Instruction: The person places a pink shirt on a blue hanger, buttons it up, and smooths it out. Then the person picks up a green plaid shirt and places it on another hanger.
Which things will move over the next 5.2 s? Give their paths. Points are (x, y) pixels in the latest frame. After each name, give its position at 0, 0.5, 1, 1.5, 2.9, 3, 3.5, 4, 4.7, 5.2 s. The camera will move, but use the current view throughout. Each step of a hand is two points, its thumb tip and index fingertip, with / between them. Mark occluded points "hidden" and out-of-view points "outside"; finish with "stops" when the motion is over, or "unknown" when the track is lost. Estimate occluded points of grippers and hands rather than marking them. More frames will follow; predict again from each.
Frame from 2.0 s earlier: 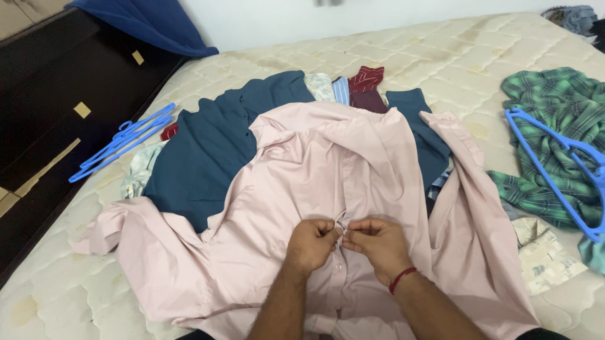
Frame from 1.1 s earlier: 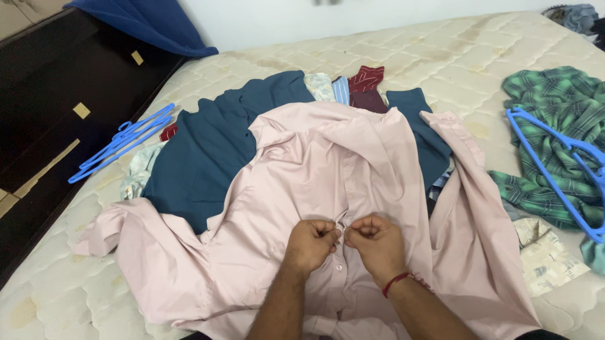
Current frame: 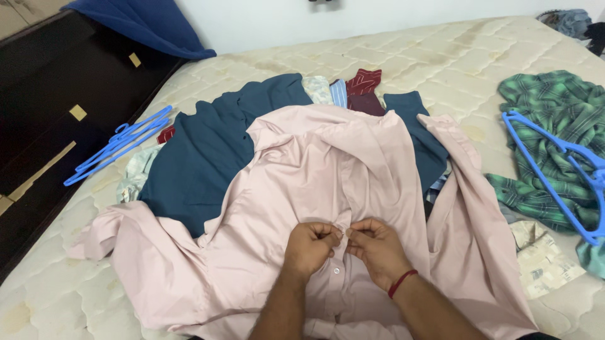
pink button-up shirt: (324, 225) (325, 224) (325, 220) (324, 210) stops
left hand: (339, 235)/(342, 236) (339, 232)/(342, 237) (338, 230)/(335, 230) (343, 206)/(339, 201) (339, 200)/(339, 206) (343, 202)/(341, 209) (341, 201)/(342, 205) (343, 204)/(344, 207) (340, 199)/(344, 205) (340, 199)/(343, 205)
right hand: (350, 231)/(352, 228) (345, 235)/(346, 229) (347, 240)/(348, 239) (356, 195)/(353, 187) (362, 203)/(367, 199) (357, 207)/(365, 202) (365, 199)/(363, 195) (360, 202)/(355, 195) (356, 211)/(355, 206) (354, 204)/(354, 201)

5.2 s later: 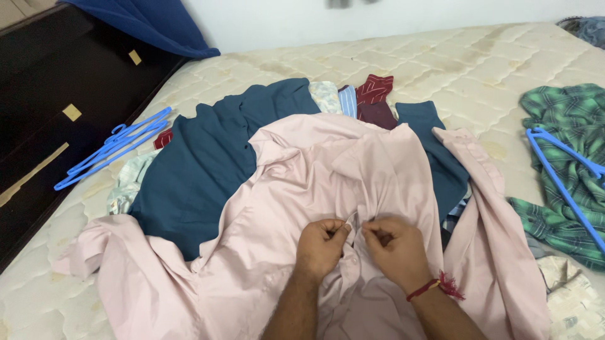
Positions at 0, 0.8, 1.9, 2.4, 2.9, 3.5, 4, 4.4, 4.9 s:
pink button-up shirt: (336, 236) (335, 235) (338, 237) (337, 236) (337, 236) (337, 237) (337, 234) (340, 231) (349, 223)
left hand: (349, 226)/(352, 233) (348, 228)/(353, 232) (350, 228)/(355, 234) (351, 230)/(354, 237) (354, 239)/(357, 239) (352, 229)/(357, 234) (355, 235)/(358, 233) (353, 228)/(350, 232) (267, 182)/(259, 188)
right hand: (365, 233)/(365, 230) (363, 235)/(357, 230) (360, 239)/(360, 232) (362, 242)/(359, 237) (361, 240)/(357, 236) (360, 239)/(363, 236) (365, 237)/(365, 232) (380, 223)/(388, 199) (431, 199)/(444, 203)

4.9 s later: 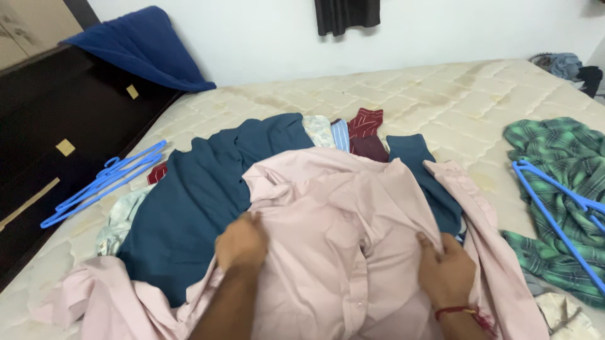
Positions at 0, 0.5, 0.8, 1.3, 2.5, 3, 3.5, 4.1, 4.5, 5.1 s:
pink button-up shirt: (340, 263) (334, 317) outside (334, 309) (334, 300) (333, 303) (335, 308) (335, 327) (338, 330) (340, 319)
left hand: (256, 220)/(248, 226) (192, 282)/(187, 285) (185, 312)/(175, 288) (241, 272)/(251, 262) (313, 235)/(304, 221) (327, 259)/(316, 255) (325, 267)/(319, 265) (330, 290)/(326, 283) (331, 267)/(327, 281) (326, 269)/(332, 285)
right hand: (421, 237)/(435, 240) (455, 287)/(471, 260) (463, 295)/(465, 262) (397, 263)/(408, 236) (430, 221)/(441, 198) (356, 267)/(371, 237) (356, 275)/(365, 244) (375, 314)/(359, 274) (380, 286)/(378, 268) (383, 248)/(384, 244)

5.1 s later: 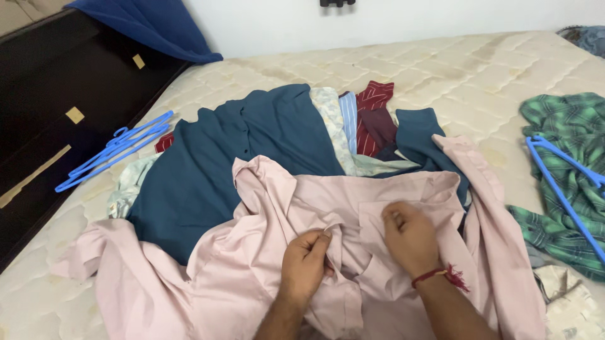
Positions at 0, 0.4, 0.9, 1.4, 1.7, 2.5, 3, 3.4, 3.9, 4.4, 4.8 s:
pink button-up shirt: (340, 281) (344, 279) (346, 248) (342, 255) (342, 261) (342, 257) (347, 243) (339, 224) (343, 177) (338, 227) (333, 217)
left hand: (329, 234)/(334, 250) (347, 226)/(328, 204) (334, 149)/(325, 150) (344, 227)/(338, 222) (344, 232)/(335, 231) (339, 223)/(332, 223) (241, 151)/(233, 149) (182, 137)/(193, 140) (219, 58)/(195, 18) (234, 194)/(220, 200) (201, 131)/(199, 137)
right hand: (386, 216)/(387, 213) (368, 233)/(374, 207) (383, 154)/(385, 145) (361, 209)/(382, 195) (350, 209)/(385, 191) (395, 152)/(401, 154) (464, 152)/(469, 159) (486, 128)/(482, 142) (439, 54)/(457, 17) (437, 186)/(464, 189) (465, 104)/(478, 113)

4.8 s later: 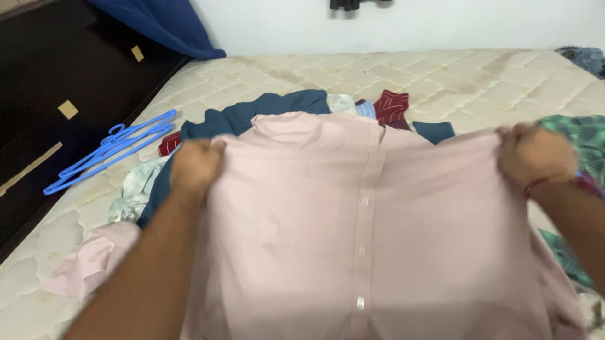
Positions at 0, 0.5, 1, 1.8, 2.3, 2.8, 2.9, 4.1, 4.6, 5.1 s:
pink button-up shirt: (359, 241) (365, 229) (365, 253) (369, 263) (379, 242) (392, 239) (384, 236) (359, 235) (369, 238) (371, 230)
blue plastic hanger: hidden hidden outside (398, 326) (414, 241) (401, 236) (396, 240) (394, 263) (426, 247) (379, 196)
left hand: (222, 140)/(217, 146) (267, 168)/(261, 147) outside outside outside/(266, 311) (229, 281)/(239, 259) (222, 258)/(201, 242) outside/(301, 297) (314, 334)/(322, 309) (246, 168)/(254, 159)
right hand: (503, 130)/(513, 139) (466, 161)/(491, 135) outside/(415, 331) (495, 327)/(492, 313) (593, 285)/(569, 278) (584, 300)/(554, 292) (579, 304)/(548, 294) (562, 287)/(544, 276) (596, 327)/(570, 310) (512, 205)/(503, 201)

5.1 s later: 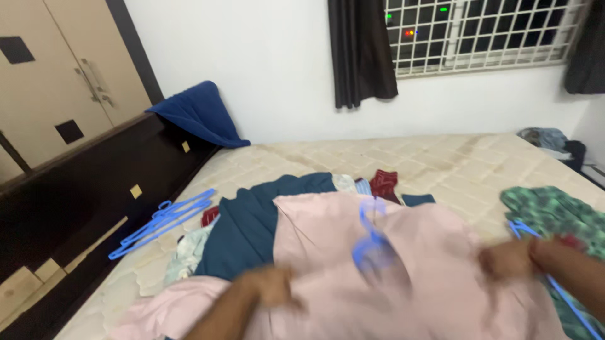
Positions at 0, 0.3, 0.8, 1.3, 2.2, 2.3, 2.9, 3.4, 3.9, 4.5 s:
pink button-up shirt: (369, 269) (311, 130) (267, 207) (273, 235) (269, 258) (273, 255) (275, 246) stops
blue plastic hanger: (372, 244) (305, 40) (277, 246) (303, 275) (277, 328) (277, 328) hidden hidden hidden hidden
left hand: (277, 226)/(282, 219) (177, 85)/(188, 66) (112, 243)/(128, 238) (148, 276)/(139, 258) (276, 276)/(268, 259) (283, 284)/(270, 267) (283, 294)/(271, 277) (282, 298)/(273, 278) stops
right hand: (471, 246)/(466, 244) (424, 48)/(417, 42) (368, 217)/(358, 207) (383, 265)/(375, 260) (382, 253)/(387, 245) (381, 246)/(391, 247) (380, 186)/(369, 184) (372, 207)/(377, 212) (447, 163)/(444, 154) (385, 233)/(391, 230)

